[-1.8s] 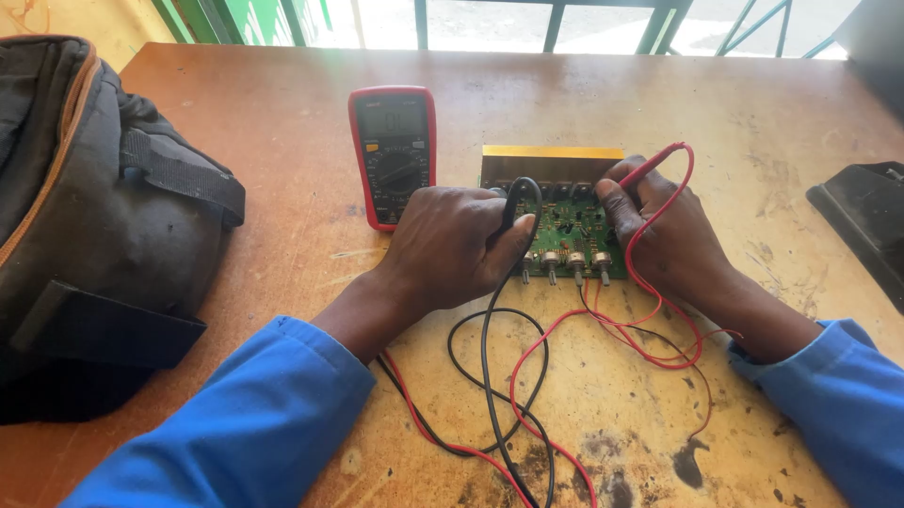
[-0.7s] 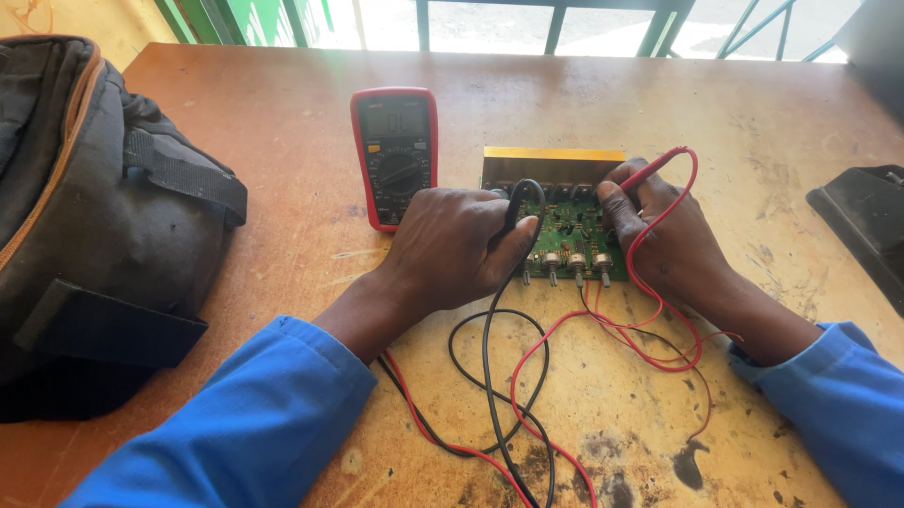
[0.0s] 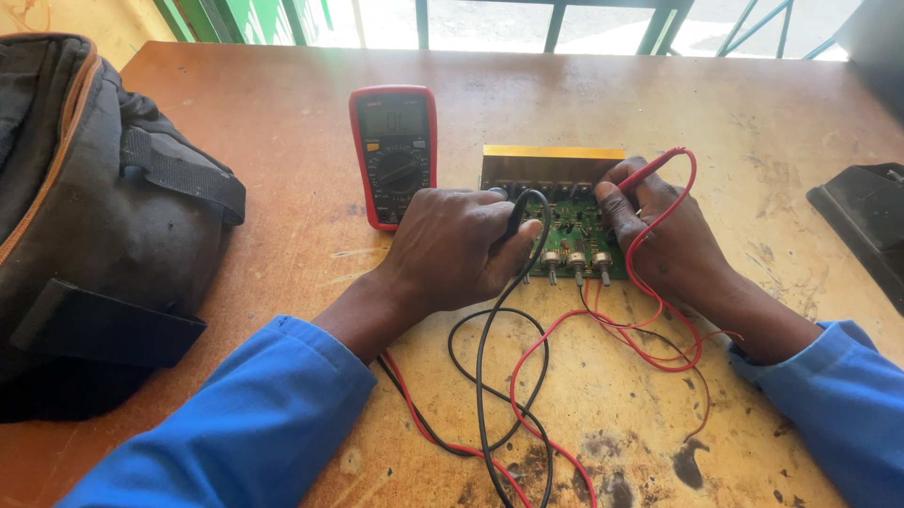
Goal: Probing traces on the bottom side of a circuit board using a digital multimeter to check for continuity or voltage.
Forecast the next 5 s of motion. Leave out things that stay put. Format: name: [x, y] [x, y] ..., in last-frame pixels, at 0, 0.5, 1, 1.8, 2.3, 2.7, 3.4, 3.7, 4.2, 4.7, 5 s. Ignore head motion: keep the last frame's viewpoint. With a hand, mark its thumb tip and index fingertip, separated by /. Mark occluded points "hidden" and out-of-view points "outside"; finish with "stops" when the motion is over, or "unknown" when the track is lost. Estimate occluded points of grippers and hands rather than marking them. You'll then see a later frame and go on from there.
black multimeter probe: [516, 217] [517, 218] [504, 215] [509, 226] [519, 221] [519, 221] [525, 238] stops
left hand: [538, 223]/[498, 255] [538, 223]/[498, 253] [538, 215]/[499, 241] [540, 219]/[516, 230] [544, 219]/[526, 214] [539, 223]/[529, 211] [536, 242]/[528, 237] [539, 243]/[532, 230] stops

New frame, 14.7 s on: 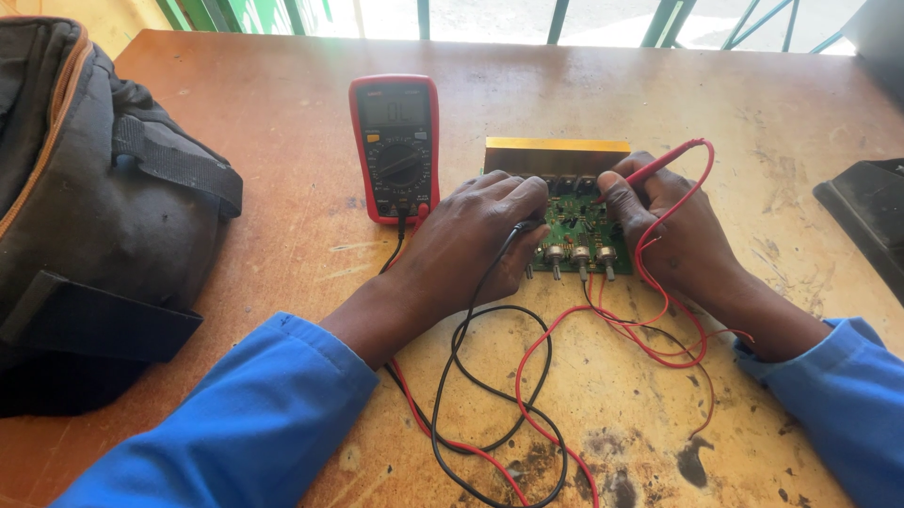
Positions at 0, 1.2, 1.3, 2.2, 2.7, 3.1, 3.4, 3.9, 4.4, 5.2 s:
left hand: [540, 229]/[544, 218] [540, 234]/[527, 225] [540, 231]/[527, 222] [541, 231]/[528, 224] [539, 232]/[527, 225] [539, 232]/[527, 224] [539, 232]/[527, 224] [540, 231]/[527, 224] [541, 231]/[528, 224] [542, 231]/[541, 218]
right hand: [602, 175]/[605, 197] [619, 167]/[616, 194] [619, 167]/[616, 194] [624, 166]/[618, 199] [622, 165]/[618, 188] [618, 168]/[615, 188] [618, 169]/[613, 189] [615, 170]/[610, 189] [617, 171]/[612, 191] [610, 174]/[609, 191]

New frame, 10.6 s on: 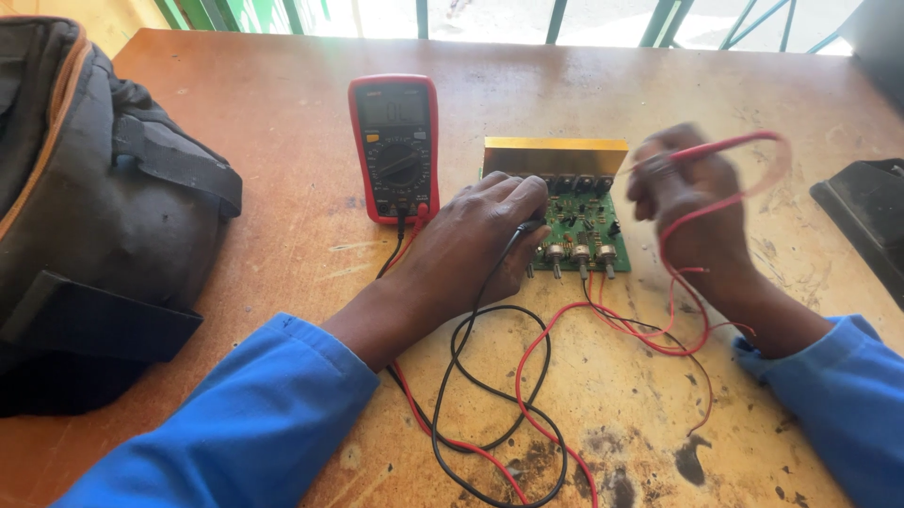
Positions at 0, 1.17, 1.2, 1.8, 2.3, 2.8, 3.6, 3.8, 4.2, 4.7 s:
green circuit board with gold heatsink: [559, 209] [655, 186] [656, 184] [613, 166] [618, 156] [592, 151] [625, 222] [624, 226] [614, 231] [614, 231]
black multimeter probe: [531, 224] [520, 214] [521, 213] [534, 206] [551, 228] [477, 184] [556, 295] [543, 261] [466, 211] [468, 214]
red multimeter probe: [688, 154] [804, 127] [806, 127] [748, 137] [765, 168] [798, 142] [712, 160] [711, 163] [708, 168] [729, 149]
left hand: [540, 232]/[527, 224] [549, 203]/[552, 211] [549, 203]/[556, 208] [574, 222]/[566, 180] [599, 230]/[583, 206] [522, 169]/[523, 211] [591, 316]/[515, 316] [587, 285]/[499, 278] [512, 179]/[525, 207] [517, 166]/[504, 196]
right hand: [642, 150]/[641, 166] [693, 100]/[717, 108] [695, 102]/[717, 113] [707, 127]/[695, 73] [869, 104]/[670, 135] [806, 72]/[699, 126] [676, 124]/[637, 150] [672, 123]/[634, 150] [669, 132]/[627, 151] [711, 101]/[687, 128]

